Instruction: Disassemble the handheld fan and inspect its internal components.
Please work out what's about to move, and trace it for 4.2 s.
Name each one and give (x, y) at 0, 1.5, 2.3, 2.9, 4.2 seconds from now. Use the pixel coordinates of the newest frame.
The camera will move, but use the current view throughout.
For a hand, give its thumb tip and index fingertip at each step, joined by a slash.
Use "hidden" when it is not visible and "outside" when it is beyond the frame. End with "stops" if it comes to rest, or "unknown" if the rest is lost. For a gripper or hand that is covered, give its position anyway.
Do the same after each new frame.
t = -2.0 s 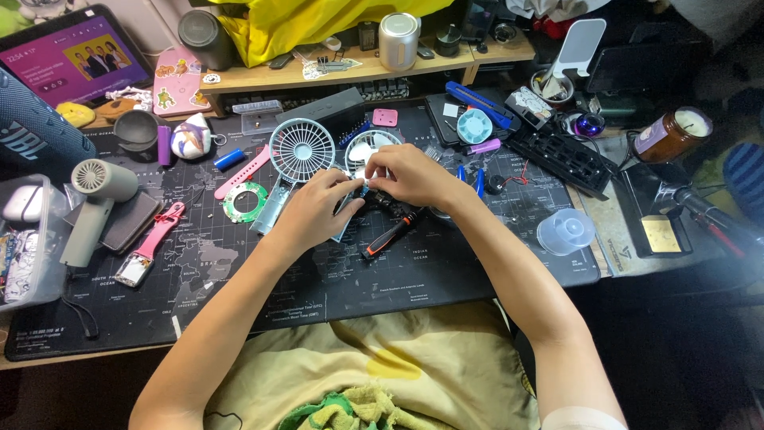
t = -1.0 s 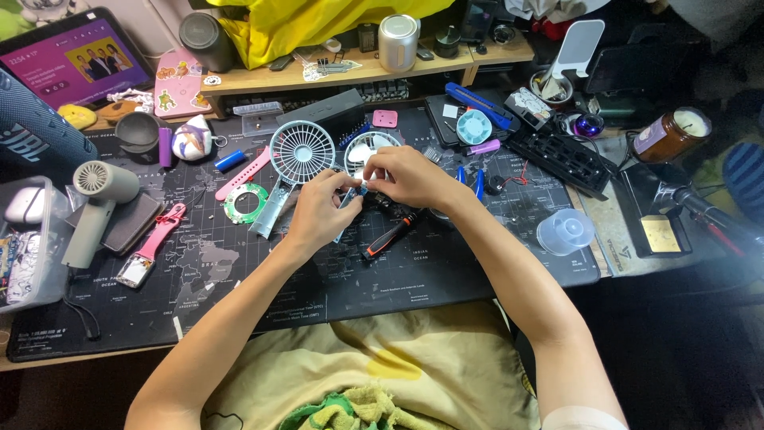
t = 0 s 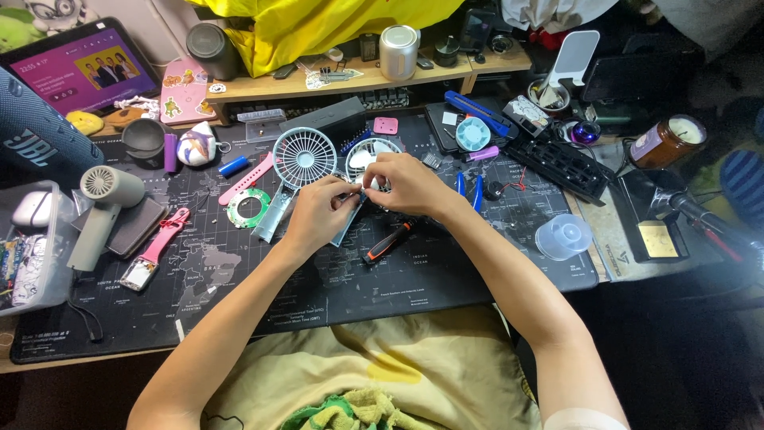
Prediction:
left hand: (356, 198)/(360, 182) (348, 185)/(356, 173) (345, 182)/(359, 187) (352, 191)/(360, 201) (334, 182)/(355, 186)
right hand: (367, 193)/(368, 189) (359, 179)/(390, 105) (360, 180)/(394, 107) (364, 184)/(394, 107) (352, 182)/(398, 100)

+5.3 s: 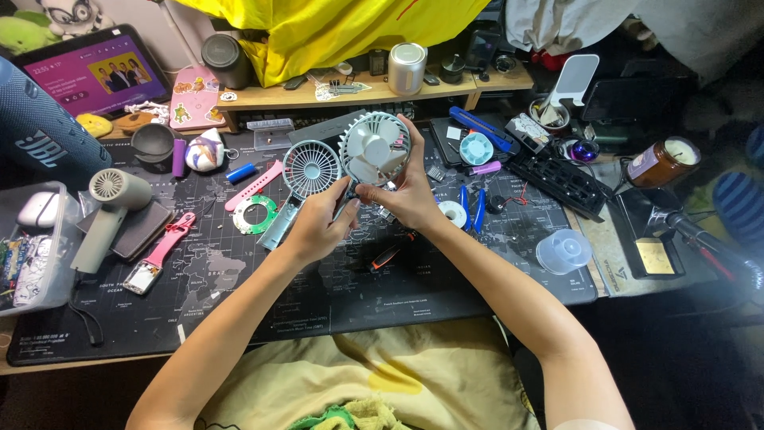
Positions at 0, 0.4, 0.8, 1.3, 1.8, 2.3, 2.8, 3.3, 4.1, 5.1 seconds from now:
left hand: (355, 203)/(361, 182) (356, 194)/(358, 173) (356, 193)/(358, 173) (352, 193)/(355, 176) stops
right hand: (357, 190)/(406, 112) (357, 191)/(401, 117) (359, 190)/(400, 123) (357, 189)/(396, 124) (358, 188)/(395, 127) (356, 188)/(393, 130) (379, 154)/(387, 132) (379, 155)/(391, 127) (371, 165)/(389, 129) (376, 159)/(390, 130)

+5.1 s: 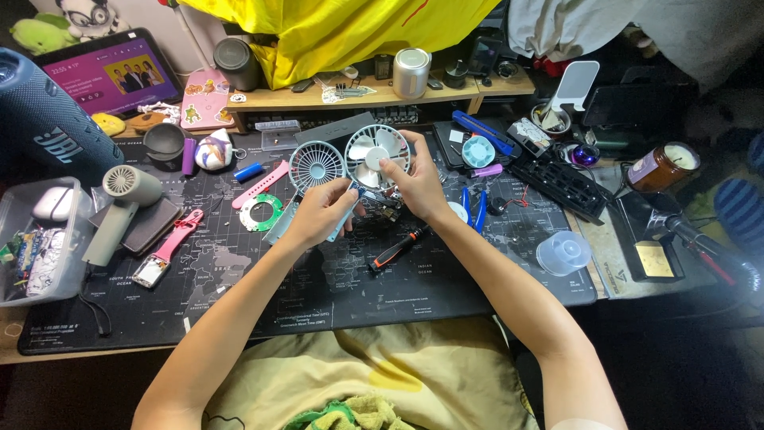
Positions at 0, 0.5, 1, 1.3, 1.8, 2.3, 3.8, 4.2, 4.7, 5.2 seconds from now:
light blue fan body with white blades: (370, 170) (378, 168) (375, 184) (376, 187) (374, 196) (378, 200) (378, 200) (380, 201) (378, 186) (381, 176)
light blue fan grille cover with handle: (312, 182) (312, 182) (312, 182) (311, 179) (268, 113) (275, 118) (264, 116) (272, 120) (350, 149) (354, 157)
left hand: (356, 194)/(365, 192) (269, 144)/(307, 157) (292, 197)/(281, 205) (297, 199)/(290, 200) (280, 152)/(280, 158) (271, 149)/(277, 156) (255, 149)/(261, 147) (270, 153)/(279, 150) (338, 188)/(343, 178) (351, 194)/(345, 194)
right hand: (383, 160)/(397, 132) (391, 151)/(399, 130) (380, 168)/(383, 143) (377, 172)/(383, 152) (379, 168)/(388, 157) (404, 147)/(400, 140) (400, 157)/(400, 147) (400, 168)/(396, 166) (406, 161)/(402, 162) (409, 155)/(408, 157)

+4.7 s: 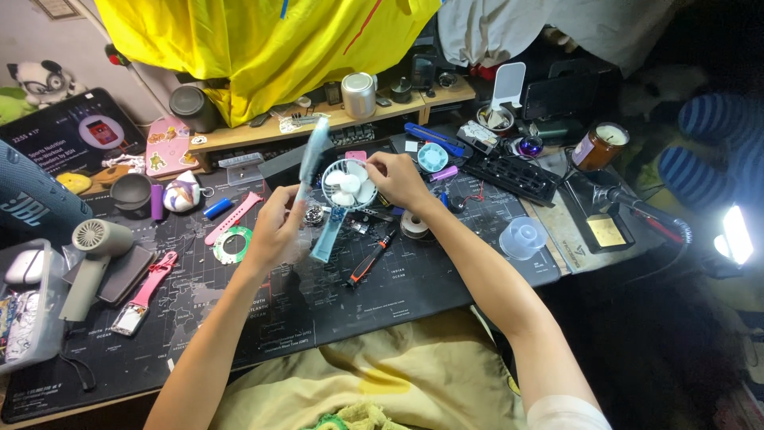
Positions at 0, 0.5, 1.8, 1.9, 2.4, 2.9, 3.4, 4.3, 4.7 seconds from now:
light blue fan body with white blades: (344, 196) (345, 185) (292, 169) (286, 167) (250, 163) (143, 149) (103, 155) (97, 324) outside
light blue fan grille cover with handle: (310, 165) (315, 171) (234, 159) (225, 158) (178, 161) (76, 162) (47, 171) (20, 330) outside
left hand: (302, 201)/(307, 192) (317, 205)/(311, 207) (293, 194)/(277, 196) (286, 191)/(272, 193) (245, 182)/(240, 193) (158, 177)/(144, 182) (127, 177)/(111, 176) (78, 359)/(64, 365) outside
right hand: (366, 168)/(363, 170) (367, 162)/(367, 164) (428, 184)/(453, 165) (427, 185)/(452, 163) (422, 193)/(445, 162) (426, 191)/(439, 155) (412, 176)/(429, 150) (389, 186)/(402, 170) (382, 204)/(390, 190)

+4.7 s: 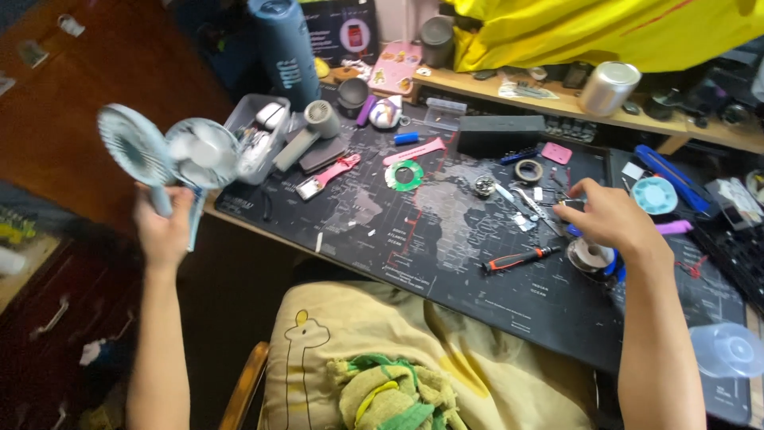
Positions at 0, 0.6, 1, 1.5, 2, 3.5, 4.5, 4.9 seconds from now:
light blue fan body with white blades: (199, 165) (244, 103) (265, 111) (270, 124) stops
light blue fan grille cover with handle: (140, 155) (208, 72) (254, 95) (214, 94) (207, 79) (254, 110) stops
grey handheld turbo fan: (310, 131) (310, 131) (310, 131) (310, 131) (310, 131) (310, 131) (440, 91) (561, 145)
left hand: (186, 191)/(179, 194) (228, 117)/(216, 107) (248, 123)/(239, 116) (217, 119)/(215, 128) (222, 117)/(198, 102) (270, 129)/(260, 118) (433, 109)/(451, 103) (549, 139)/(569, 149)
right hand: (557, 207)/(572, 199) (556, 203)/(571, 197) (560, 205)/(572, 202) (559, 203)/(572, 198) (558, 204)/(573, 199) (557, 203)/(571, 199) (581, 195)/(594, 181) (580, 168)/(640, 108)

